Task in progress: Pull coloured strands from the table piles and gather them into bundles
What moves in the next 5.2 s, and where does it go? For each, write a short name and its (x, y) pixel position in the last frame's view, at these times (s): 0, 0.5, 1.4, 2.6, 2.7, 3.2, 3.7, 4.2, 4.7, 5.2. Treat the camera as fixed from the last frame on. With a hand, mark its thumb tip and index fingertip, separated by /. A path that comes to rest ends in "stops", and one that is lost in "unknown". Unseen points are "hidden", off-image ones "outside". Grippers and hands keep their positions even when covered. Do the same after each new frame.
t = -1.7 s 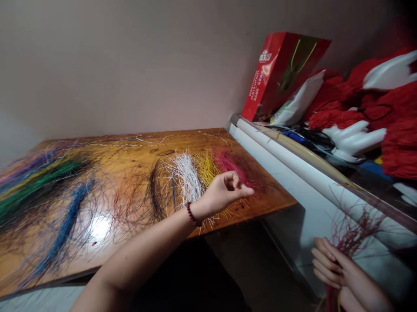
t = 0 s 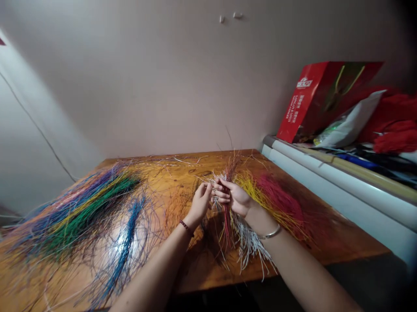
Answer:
bundle of dark red strands: (227, 196) (227, 197) (227, 205) (226, 206) (226, 206) (225, 206) (227, 203) stops
right hand: (219, 179)/(218, 184) (217, 186)/(214, 185) (215, 191)/(212, 193) (212, 193)/(214, 197) (213, 195)/(214, 198) (212, 195)/(214, 199) (213, 191)/(215, 195) (214, 192)/(217, 194) stops

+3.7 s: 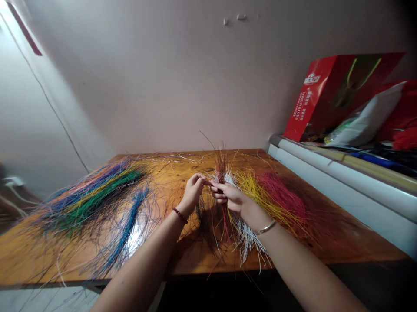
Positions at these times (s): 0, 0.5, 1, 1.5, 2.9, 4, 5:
bundle of dark red strands: (223, 194) (224, 194) (224, 193) (224, 193) (223, 191) (233, 185) (229, 186)
left hand: (206, 179)/(204, 181) (208, 177)/(210, 179) (212, 177)/(214, 175) (212, 177)/(214, 179) (204, 173)/(200, 182) (190, 171)/(190, 173) (213, 180)/(213, 183)
right hand: (210, 182)/(212, 186) (211, 182)/(214, 185) (212, 179)/(215, 185) (212, 179)/(216, 186) (212, 180)/(216, 185) (231, 165)/(228, 169) (214, 176)/(214, 177)

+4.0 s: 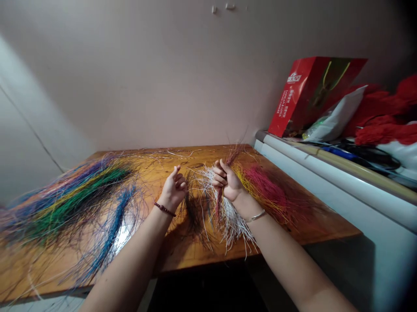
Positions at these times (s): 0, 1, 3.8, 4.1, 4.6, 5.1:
bundle of dark red strands: (222, 180) (219, 181) hidden (292, 153) (215, 179) (207, 176)
left hand: (179, 168)/(179, 170) (203, 176)/(203, 179) (207, 181)/(206, 183) (205, 181)/(207, 181) (205, 178)/(215, 192) (209, 178)/(206, 188)
right hand: (220, 161)/(217, 166) (204, 172)/(204, 174) unknown

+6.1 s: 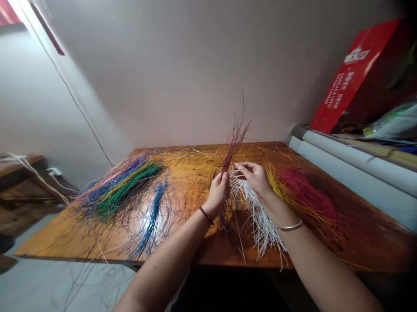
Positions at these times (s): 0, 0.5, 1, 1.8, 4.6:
bundle of dark red strands: (223, 178) (217, 171) (220, 172) (226, 178) (232, 186)
single yellow strand: (231, 176) (390, 105) (300, 199) hidden hidden
left hand: (230, 172)/(230, 180) (221, 167)/(223, 176) (225, 169)/(226, 176) (233, 175)/(232, 183) (238, 178)/(239, 186)
right hand: (236, 165)/(236, 166) (337, 132)/(332, 131) (269, 178)/(273, 181) (239, 170)/(238, 172) (240, 176)/(239, 181)

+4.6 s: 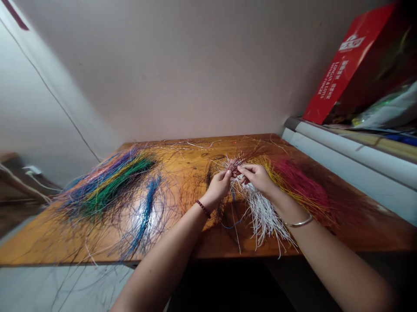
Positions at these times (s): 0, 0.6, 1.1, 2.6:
left hand: (234, 170)/(235, 178) (237, 179)/(241, 184) (225, 168)/(229, 175) (230, 174)/(235, 181)
right hand: (237, 167)/(235, 173) (234, 176)/(232, 173) (269, 150)/(268, 151) (265, 156)/(264, 155)

